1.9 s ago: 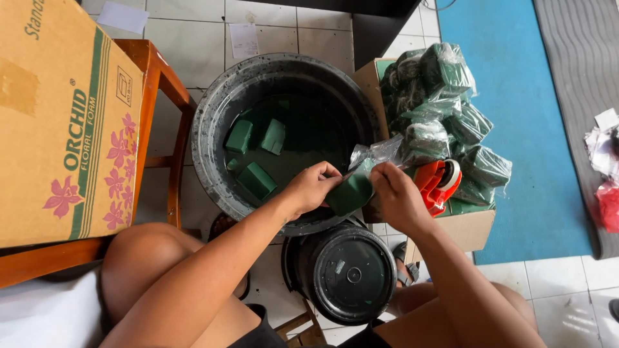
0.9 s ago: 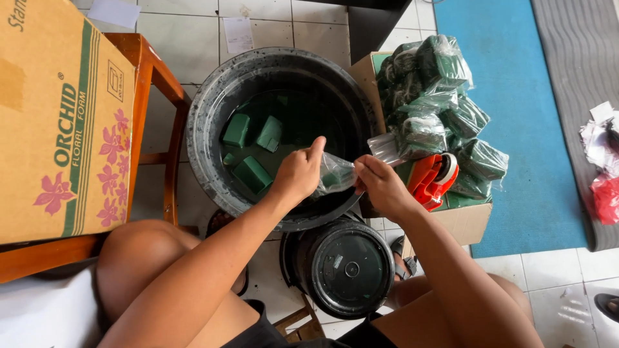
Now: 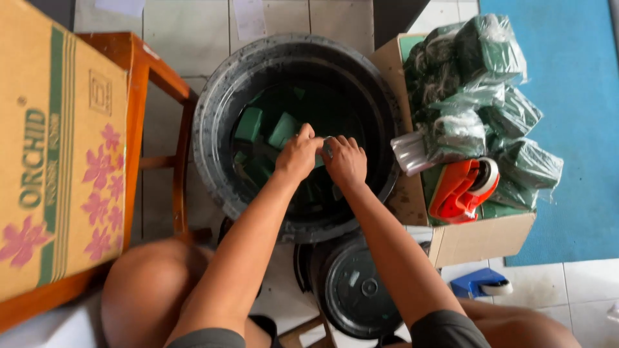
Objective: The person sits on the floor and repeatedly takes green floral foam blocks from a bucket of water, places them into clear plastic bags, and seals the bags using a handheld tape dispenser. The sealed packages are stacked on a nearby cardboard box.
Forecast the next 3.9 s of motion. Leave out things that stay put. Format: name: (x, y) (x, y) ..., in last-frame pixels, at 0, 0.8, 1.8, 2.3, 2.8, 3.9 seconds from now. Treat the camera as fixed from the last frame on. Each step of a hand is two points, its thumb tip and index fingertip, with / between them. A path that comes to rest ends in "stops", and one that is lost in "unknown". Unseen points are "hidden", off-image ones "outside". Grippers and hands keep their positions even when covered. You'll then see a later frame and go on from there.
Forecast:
green floral foam block: (324, 155) (318, 168) (326, 156) (322, 172) (338, 192) (375, 144)
clear plastic bag: (326, 151) (318, 166) (326, 152) (315, 151) (330, 162) (360, 142)
left hand: (311, 150)/(314, 152) (309, 162)/(314, 156) (313, 150)/(317, 148) (302, 132)/(279, 109) (330, 134)/(331, 122) (333, 104)/(365, 106)
right hand: (322, 151)/(329, 145) (329, 161)/(325, 151) (335, 157)/(336, 157) (329, 136)/(336, 138) (355, 173)/(371, 130) (392, 142)/(402, 148)

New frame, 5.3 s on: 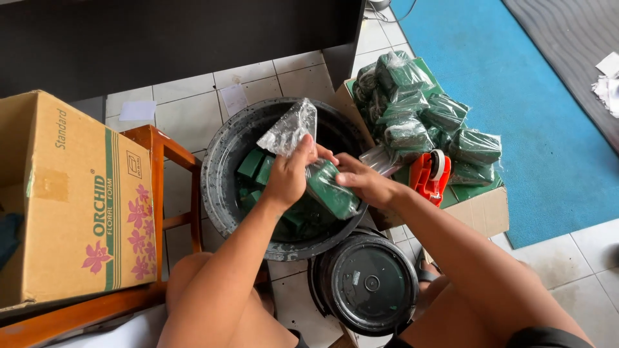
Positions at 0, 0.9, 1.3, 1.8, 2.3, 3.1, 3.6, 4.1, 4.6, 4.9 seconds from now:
green floral foam block: (332, 189) (335, 189) (325, 173) (323, 174) (323, 179) (332, 217) (320, 202) (322, 176) (327, 216) (326, 200)
clear plastic bag: (314, 166) (319, 168) (309, 155) (308, 158) (309, 160) (318, 192) (308, 178) (306, 166) (317, 198) (318, 180)
left hand: (310, 137)/(329, 165) (311, 138)/(320, 160) (309, 132)/(332, 148) (305, 140)/(326, 139) (300, 133)/(303, 166) (312, 152)/(317, 179) (301, 140)/(306, 161) (292, 137)/(313, 150) (309, 151)/(317, 176) (324, 156)/(328, 169)
right hand: (338, 178)/(329, 170) (325, 204)/(318, 171) (314, 198)/(333, 161) (320, 205)/(328, 163) (314, 214)/(318, 167) (340, 207)/(316, 183) (328, 198)/(326, 180) (320, 202)/(333, 169) (325, 226)/(316, 196) (322, 215)/(332, 182)

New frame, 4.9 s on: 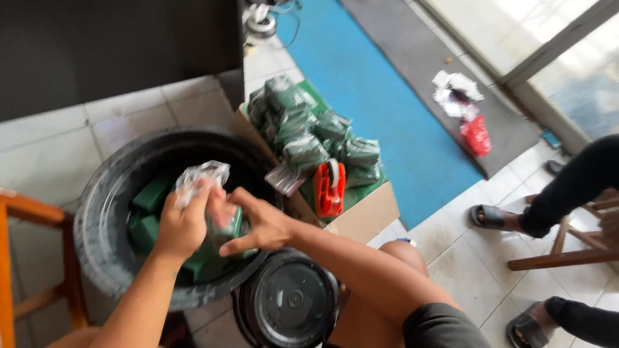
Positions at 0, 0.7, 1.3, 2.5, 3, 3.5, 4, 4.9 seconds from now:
green floral foam block: (228, 227) (245, 221) (263, 240) (282, 198) (288, 193) (289, 220) (283, 215) (183, 175)
clear plastic bag: (217, 208) (237, 208) (249, 223) (279, 196) (285, 192) (287, 217) (281, 213) (181, 172)
left hand: (218, 183)/(225, 195) (224, 186)/(236, 210) (237, 178)/(254, 209) (264, 197)/(257, 200) (277, 204)/(279, 197) (278, 223)/(281, 218) (279, 225)/(254, 220) (182, 179)/(178, 159)
right hand: (226, 243)/(233, 207) (245, 251)/(241, 202) (263, 247)/(247, 244) (283, 210)/(298, 203) (284, 208)/(296, 197) (286, 225)/(298, 211) (282, 223)/(292, 203) outside/(212, 325)

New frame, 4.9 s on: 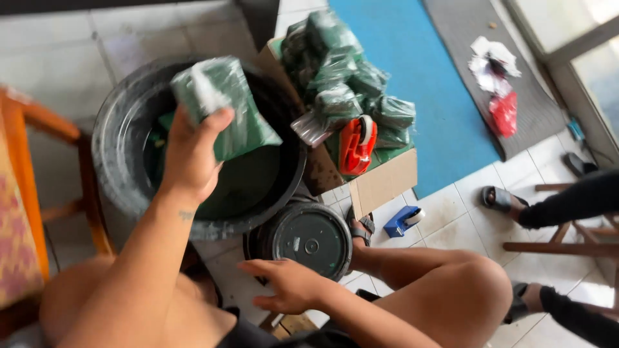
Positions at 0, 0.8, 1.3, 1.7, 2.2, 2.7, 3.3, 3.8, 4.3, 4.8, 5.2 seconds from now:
green floral foam block: (224, 108) (214, 102) (215, 111) (215, 116) (225, 122) (227, 128) (241, 129) (241, 138) (253, 142) (245, 132) (245, 133)
clear plastic bag: (222, 104) (214, 100) (214, 108) (214, 114) (224, 119) (227, 125) (240, 127) (240, 135) (252, 139) (245, 129) (244, 131)
left hand: (225, 112)/(217, 89) (207, 91)/(207, 92) (214, 100)/(207, 100) (220, 107)/(205, 102) (232, 115)/(215, 109) (234, 121)/(216, 113) (253, 130)/(234, 123) (251, 146)/(238, 134) (256, 141)/(244, 140) (254, 134)/(236, 129) (254, 134)/(235, 128)

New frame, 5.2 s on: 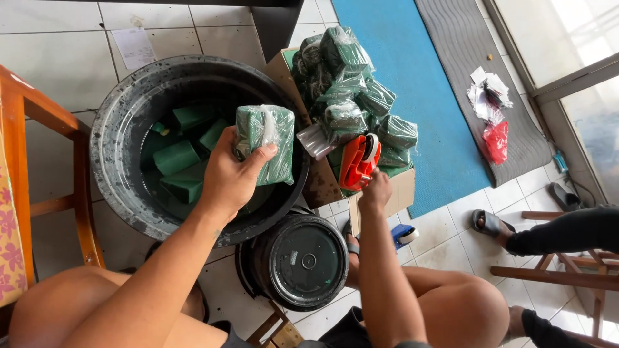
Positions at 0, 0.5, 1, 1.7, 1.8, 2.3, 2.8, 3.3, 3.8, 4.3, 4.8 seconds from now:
green floral foam block: (265, 144) (266, 146) (266, 148) (286, 159) (286, 161) (287, 162) (298, 170) (290, 169) (304, 174) (400, 111) (409, 126)
clear plastic bag: (265, 141) (266, 143) (266, 145) (285, 157) (286, 158) (287, 159) (298, 167) (290, 167) (304, 174) (400, 111) (409, 126)
left hand: (276, 146)/(255, 137) (277, 150)/(258, 139) (278, 148)/(258, 139) (299, 163)/(278, 153) (297, 167)/(276, 156) (297, 171)/(274, 159) (300, 173)/(295, 163) (290, 157)/(279, 161) (310, 191)/(293, 168) (391, 117)/(408, 97) (404, 151)/(412, 123)
right hand: (375, 171)/(373, 176) (366, 181)/(364, 185) (360, 180)/(358, 182) (291, 162)/(296, 169) (295, 163)/(302, 168) (299, 156)/(321, 171) (339, 151)/(311, 140) (385, 196)/(385, 174) (381, 266)/(376, 227) (386, 270)/(374, 221) (404, 263)/(380, 220)

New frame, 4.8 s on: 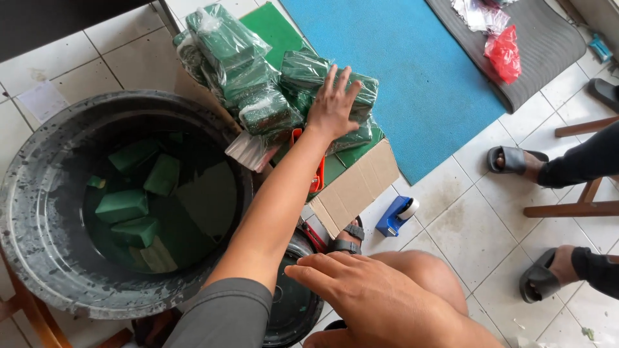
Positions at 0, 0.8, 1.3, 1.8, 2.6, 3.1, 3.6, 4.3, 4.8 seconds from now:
green floral foam block: (135, 232) (135, 232) (135, 236) (148, 228) (174, 225) (172, 231) (172, 241) stops
empty clear plastic bag: hidden hidden hidden hidden (258, 163) (260, 189) (261, 217) (166, 268) (153, 215)
left hand: (359, 125)/(356, 89) (177, 246)/(137, 227) (169, 221)/(131, 224) (177, 237)/(154, 225) (198, 221)/(192, 223) (198, 237)/(193, 237) (216, 213)/(208, 201) (56, 261)/(68, 269) (3, 250)/(28, 236)
right hand: (304, 347)/(284, 274) (308, 325)/(299, 261) (297, 307)/(291, 250) (292, 234)/(277, 206) (273, 174)/(267, 155) (281, 218)/(279, 218) (255, 211)/(259, 201) (262, 256)/(258, 254) (253, 169)/(258, 177)

